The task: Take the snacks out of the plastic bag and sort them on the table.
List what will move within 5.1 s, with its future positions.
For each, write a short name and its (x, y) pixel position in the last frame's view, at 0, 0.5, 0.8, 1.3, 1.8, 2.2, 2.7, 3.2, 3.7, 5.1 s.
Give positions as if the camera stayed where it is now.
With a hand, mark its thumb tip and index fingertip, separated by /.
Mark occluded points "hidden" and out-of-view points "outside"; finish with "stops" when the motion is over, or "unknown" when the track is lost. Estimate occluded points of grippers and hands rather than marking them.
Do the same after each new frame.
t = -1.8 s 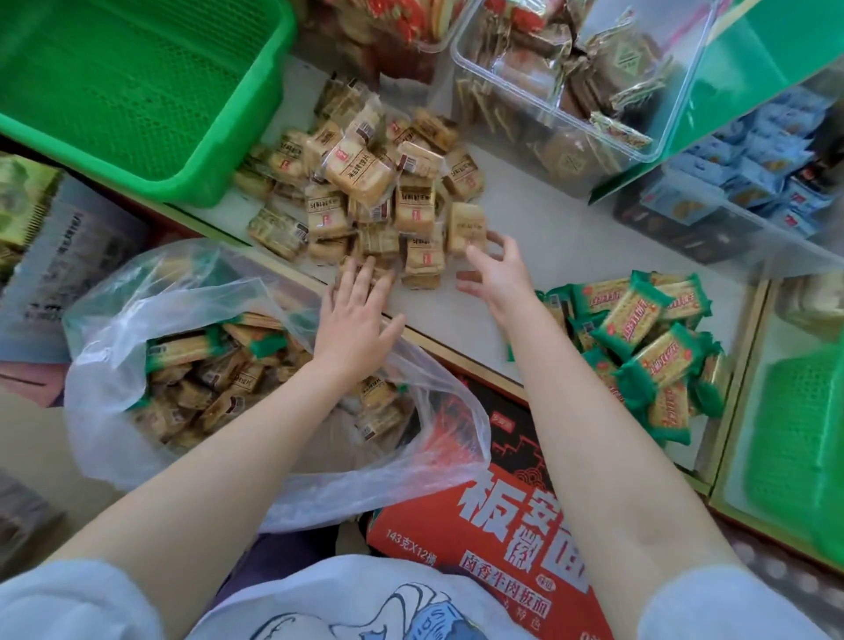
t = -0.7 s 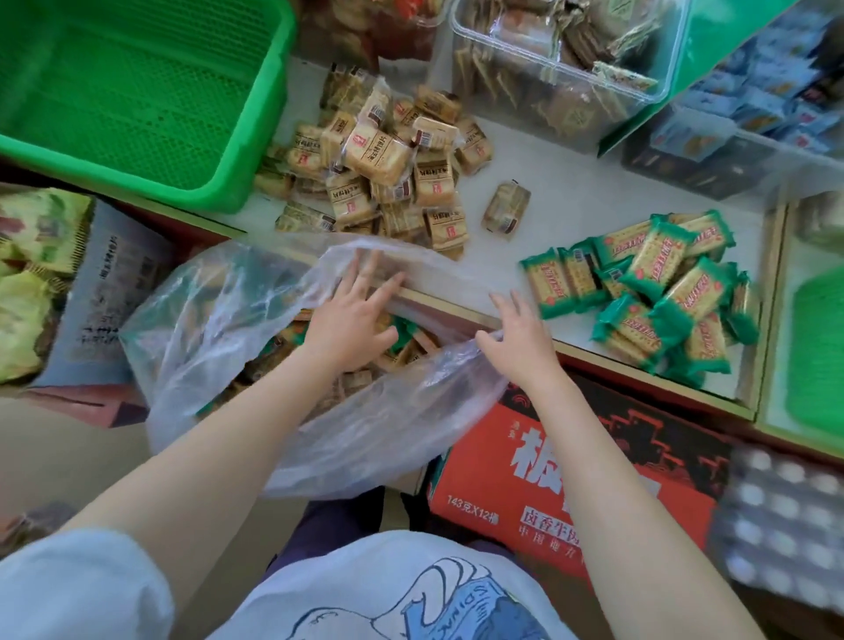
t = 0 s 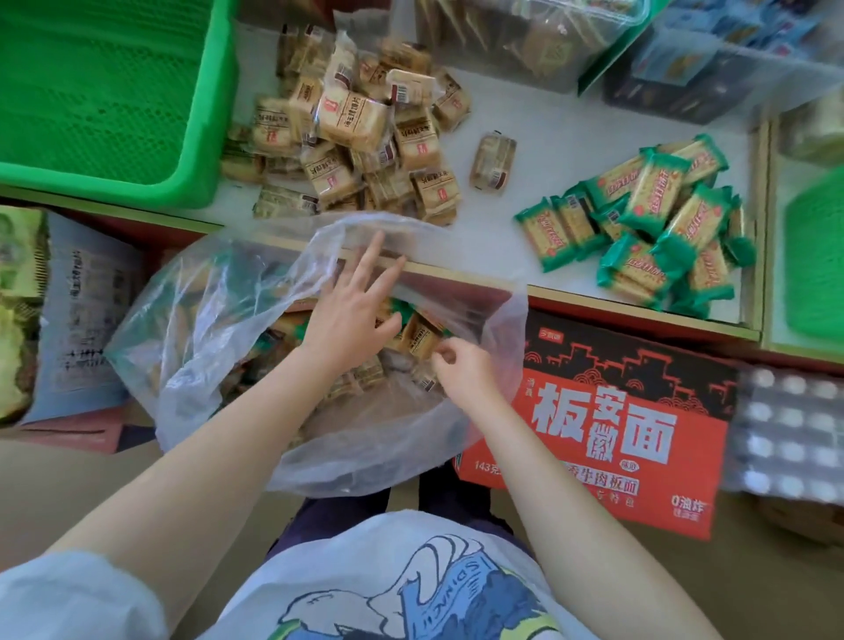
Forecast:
clear plastic bag: (323, 356) (320, 355) (320, 355) (312, 353) (322, 356) (337, 354) (328, 363) (302, 356) (308, 362) (337, 352)
tan cracker packet: hidden (414, 359) (425, 331) (367, 94) (378, 68) stops
tan cracker packet: hidden hidden hidden hidden hidden hidden (394, 345) (398, 79) (427, 80) (427, 80)
left hand: (399, 313)/(402, 262) (368, 359)/(367, 363) (411, 322)/(395, 301) (321, 239)/(309, 216) (340, 297)/(327, 246) (325, 301)/(315, 250) (324, 284)/(316, 251) (332, 279)/(317, 249) (337, 283)/(319, 247) (324, 295)/(314, 250)
right hand: (435, 355)/(438, 350) (417, 357)/(427, 361) (426, 346)/(433, 336) (365, 109)/(365, 125) (367, 348)/(365, 347) (354, 317)/(361, 339) (402, 356)/(400, 350) (386, 111)/(378, 119) (420, 135)/(432, 141) (338, 374)/(351, 371)

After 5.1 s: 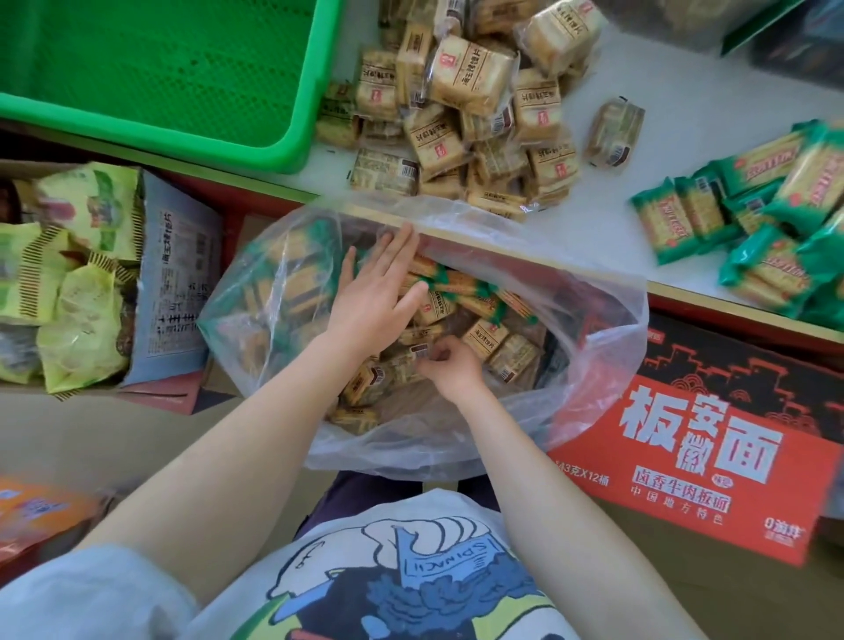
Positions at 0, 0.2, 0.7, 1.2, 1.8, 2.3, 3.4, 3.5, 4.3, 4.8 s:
clear plastic bag: (422, 337) (418, 340) (409, 341) (405, 345) (422, 337) (419, 336) (421, 347) (410, 348) (413, 345) (423, 340)
tan cracker packet: (413, 362) (445, 347) (527, 147) stops
tan cracker packet: hidden hidden hidden hidden hidden (420, 344) (643, 180) (650, 160) (606, 207) (605, 214)
left hand: (420, 277)/(411, 228) (418, 273)/(412, 228) (422, 268)/(414, 226) (423, 272)/(416, 226) (420, 278)/(413, 229) (421, 279)/(413, 230) (521, 205)/(520, 219) (486, 243)/(469, 224) (472, 277)/(455, 222) (444, 297)/(435, 234)
right hand: (419, 359)/(433, 356) (471, 332)/(476, 321) (530, 190)/(542, 177) (546, 213)/(554, 186) (437, 340)/(438, 310) (423, 331)/(431, 334) (660, 200)/(674, 194) (675, 165)/(672, 185) (630, 187)/(620, 190) (448, 349)/(456, 375)

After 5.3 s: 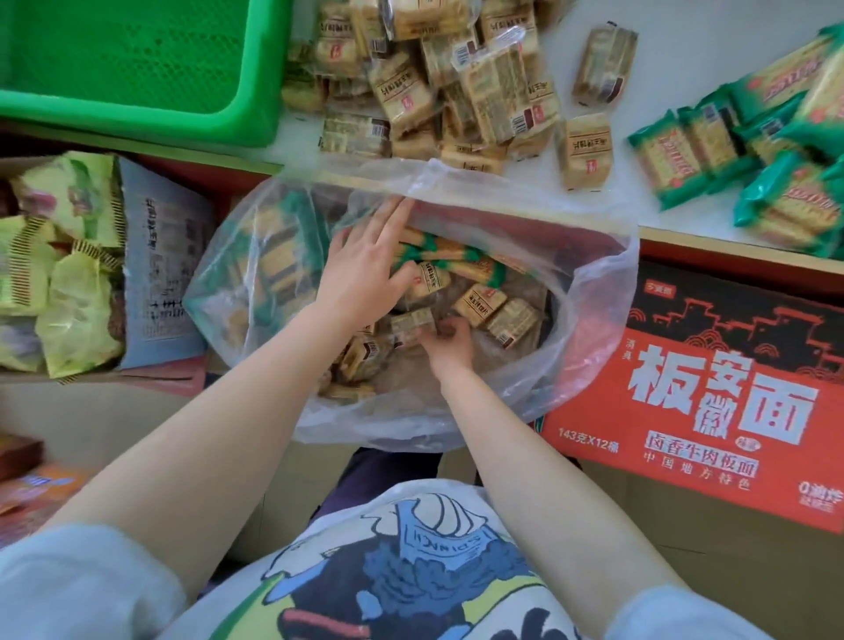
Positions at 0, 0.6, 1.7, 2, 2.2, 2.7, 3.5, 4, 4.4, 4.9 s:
clear plastic bag: (411, 306) (401, 312) (399, 308) (396, 309) (396, 308) (402, 307) (384, 315) (388, 313) (392, 309) (395, 304)
tan cracker packet: (413, 326) (468, 298) (593, 107) (592, 116) stops
tan cracker packet: (479, 302) (479, 302) (479, 302) (479, 302) (479, 302) (474, 301) (592, 169) (591, 18) stops
left hand: (412, 257)/(404, 194) (449, 249)/(440, 200) (486, 218)/(460, 186) (476, 243)/(460, 188) (474, 253)/(460, 190) (468, 262)/(458, 196) (469, 232)/(459, 195) (474, 236)/(458, 191) (472, 243)/(458, 192) (471, 245)/(458, 194)
right hand: (417, 328)/(436, 326) (491, 293)/(494, 269) (602, 125)/(613, 112) (581, 196)/(583, 187) (499, 306)/(500, 307) (460, 313)/(494, 293) (620, 161)/(635, 165) (555, 219)/(545, 213) (501, 327)/(526, 306) (493, 329)/(525, 317)

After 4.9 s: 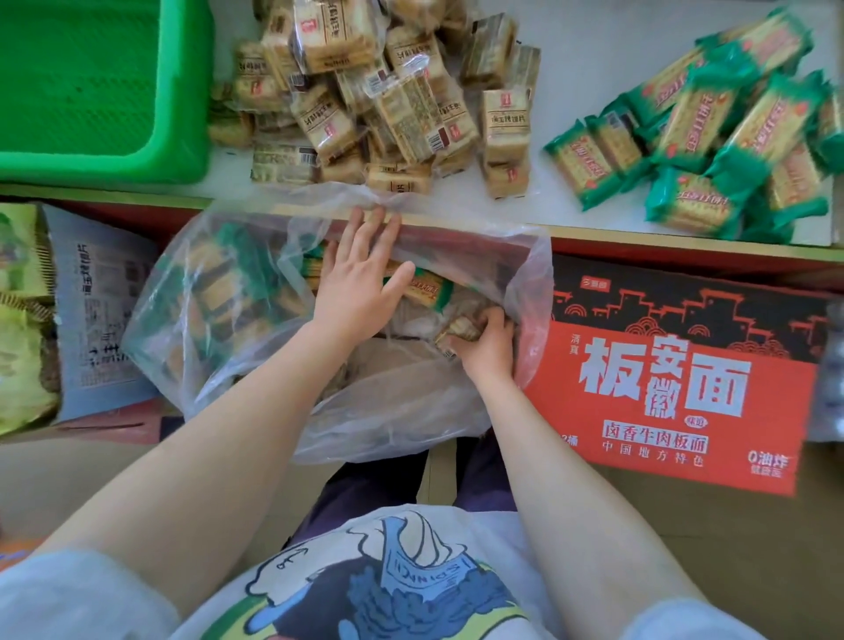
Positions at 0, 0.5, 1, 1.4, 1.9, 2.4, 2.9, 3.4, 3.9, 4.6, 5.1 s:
clear plastic bag: (340, 323) (331, 337) (338, 330) (347, 320) (344, 325) (332, 340) (379, 342) (356, 326) (345, 329) (323, 338) (323, 338)
tan cracker packet: (460, 333) (511, 245) (500, 86) stops
green-edged cracker packet: (421, 285) (421, 285) (421, 285) (421, 285) (417, 308) (667, 204) (756, 131) (745, 140) stops
tan cracker packet: hidden hidden hidden hidden hidden hidden hidden hidden (306, 382) (342, 292) (432, 178)
left hand: (408, 258)/(391, 211) (407, 247)/(393, 211) (411, 242)/(392, 208) (396, 257)/(392, 211) (400, 254)/(393, 215) (563, 253)/(552, 218) (611, 248)/(579, 217) (398, 395)/(379, 391) (294, 418)/(292, 404) (284, 294)/(316, 302) (383, 160)/(370, 158)
right hand: (447, 338)/(477, 323) (536, 213)/(536, 209) (513, 157)/(517, 152) (429, 304)/(434, 305) (428, 316)/(430, 316) (719, 214)/(704, 218) (807, 129)/(787, 128) (458, 354)/(448, 338) (351, 384)/(354, 355) (331, 314)/(327, 285) (441, 166)/(442, 186)

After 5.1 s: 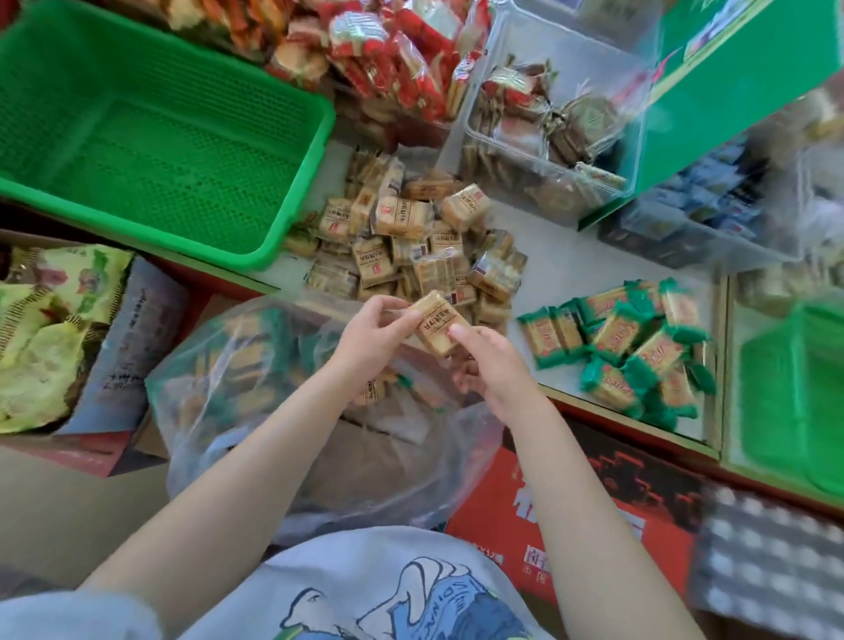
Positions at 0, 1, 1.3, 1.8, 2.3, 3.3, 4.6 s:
clear plastic bag: (323, 416) (346, 415) (339, 403) (316, 421) (326, 423) (338, 421) (332, 402)
tan cracker packet: (439, 323) (487, 246) stops
tan cracker packet: hidden hidden (252, 457) (299, 455) (445, 377) (468, 325) (457, 343)
left hand: (416, 312)/(405, 304) (220, 503)/(209, 472) (242, 482)/(216, 461) (239, 494)/(232, 460) (450, 362)/(443, 361) (440, 376)/(426, 339) (262, 520)/(259, 497)
right hand: (452, 327)/(448, 338) (273, 476)/(279, 470) (240, 466)/(263, 453) (308, 453)/(326, 435) (460, 386)/(456, 380) (471, 333)/(500, 323) (267, 499)/(288, 468)

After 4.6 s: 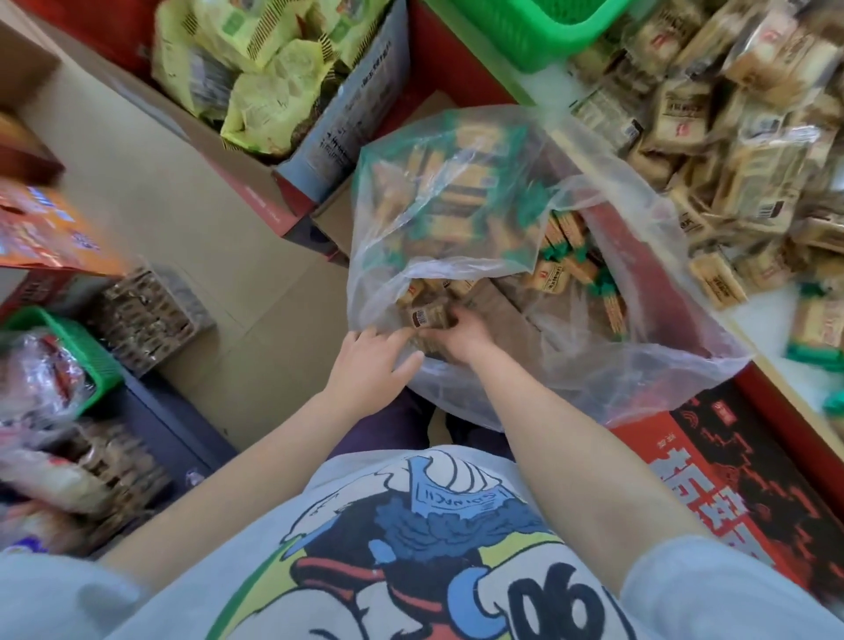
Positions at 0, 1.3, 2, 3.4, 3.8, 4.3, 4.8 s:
clear plastic bag: (527, 271) (569, 297) (531, 289) (543, 302) (533, 298) (538, 299) (539, 285)
tan cracker packet: (430, 315) outside (804, 259) stops
tan cracker packet: hidden hidden hidden (638, 322) outside outside outside
left hand: (417, 348)/(415, 325) (747, 273)/(708, 233) (445, 329)/(438, 314) (667, 313)/(645, 292) (693, 293)/(672, 250) (512, 314)/(492, 311) (432, 238)/(427, 199)
right hand: (417, 330)/(438, 313) outside (516, 325)/(508, 326) (674, 348)/(694, 352) outside (621, 322)/(617, 318) (510, 166)/(531, 149)

